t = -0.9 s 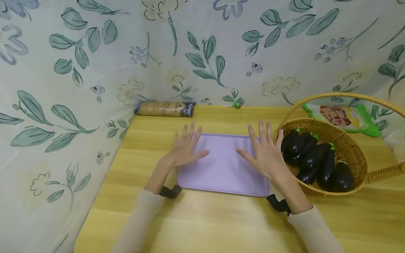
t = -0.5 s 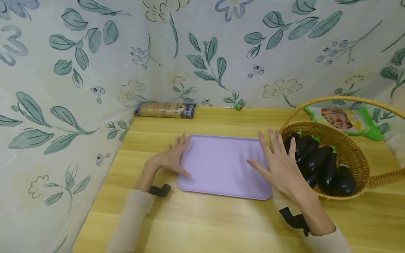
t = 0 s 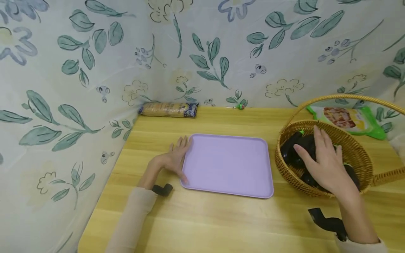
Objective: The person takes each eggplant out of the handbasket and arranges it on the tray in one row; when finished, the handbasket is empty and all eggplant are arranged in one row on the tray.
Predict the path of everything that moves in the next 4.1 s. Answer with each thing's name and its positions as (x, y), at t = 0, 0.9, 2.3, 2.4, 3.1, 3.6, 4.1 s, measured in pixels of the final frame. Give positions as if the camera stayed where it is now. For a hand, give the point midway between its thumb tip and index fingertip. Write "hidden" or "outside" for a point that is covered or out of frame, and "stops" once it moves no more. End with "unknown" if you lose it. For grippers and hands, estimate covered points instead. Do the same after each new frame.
dark purple eggplant: (306, 145) (306, 145) (304, 147) (306, 146) (319, 146) (324, 155) (270, 150)
right hand: (310, 137) (310, 134) (309, 141) (310, 141) (322, 142) (335, 156) (277, 156)

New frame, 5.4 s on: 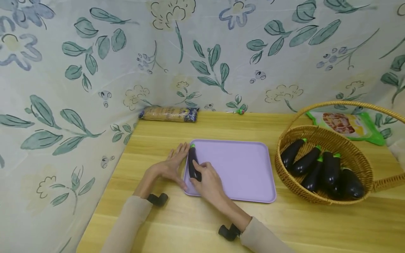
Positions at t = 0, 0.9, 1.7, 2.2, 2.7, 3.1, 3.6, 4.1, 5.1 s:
dark purple eggplant: (327, 170) (327, 170) (327, 170) (327, 170) (327, 170) (327, 170) (330, 166) (328, 164) (327, 158)
right hand: (194, 170) (192, 168) (209, 156) (273, 140) (330, 140) (338, 152) (332, 158) stops

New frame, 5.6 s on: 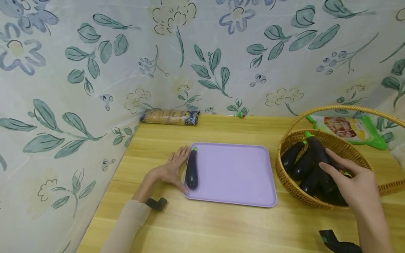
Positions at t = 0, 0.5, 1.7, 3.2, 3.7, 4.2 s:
dark purple eggplant: (321, 159) (291, 159) (208, 169) (203, 170) stops
right hand: (329, 154) (301, 156) (211, 165) (208, 166) (207, 166) (215, 162)

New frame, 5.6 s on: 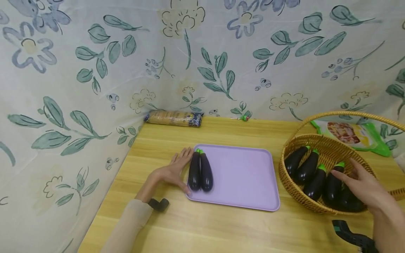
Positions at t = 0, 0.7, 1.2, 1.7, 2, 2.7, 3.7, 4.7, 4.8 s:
dark purple eggplant: (333, 185) (333, 185) (330, 184) (327, 184) (325, 183) (323, 174) (273, 173) (223, 171) (221, 171)

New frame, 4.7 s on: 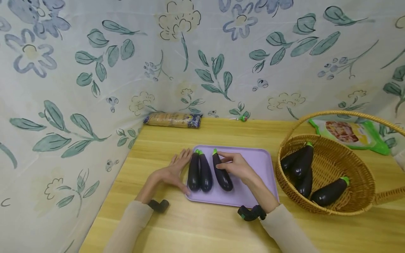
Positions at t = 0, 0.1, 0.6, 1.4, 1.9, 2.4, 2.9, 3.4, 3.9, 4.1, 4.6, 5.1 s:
right hand: (221, 159) (219, 160) (216, 161) (219, 162) (220, 165) (220, 165) (219, 165) (242, 158) (307, 143) (320, 146) (316, 152) (311, 154)

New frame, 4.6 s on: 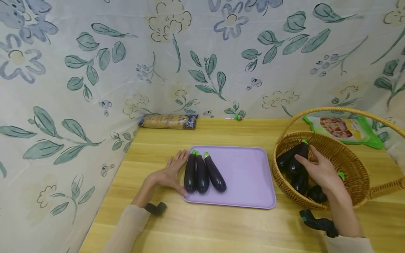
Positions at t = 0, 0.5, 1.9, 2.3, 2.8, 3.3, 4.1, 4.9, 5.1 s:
dark purple eggplant: (297, 161) (297, 161) (296, 158) (294, 158) (294, 157) (293, 163) (243, 163) (225, 170) (224, 172)
right hand: (311, 149) (306, 151) (305, 149) (304, 149) (302, 148) (299, 155) (246, 156) (226, 165) (225, 167)

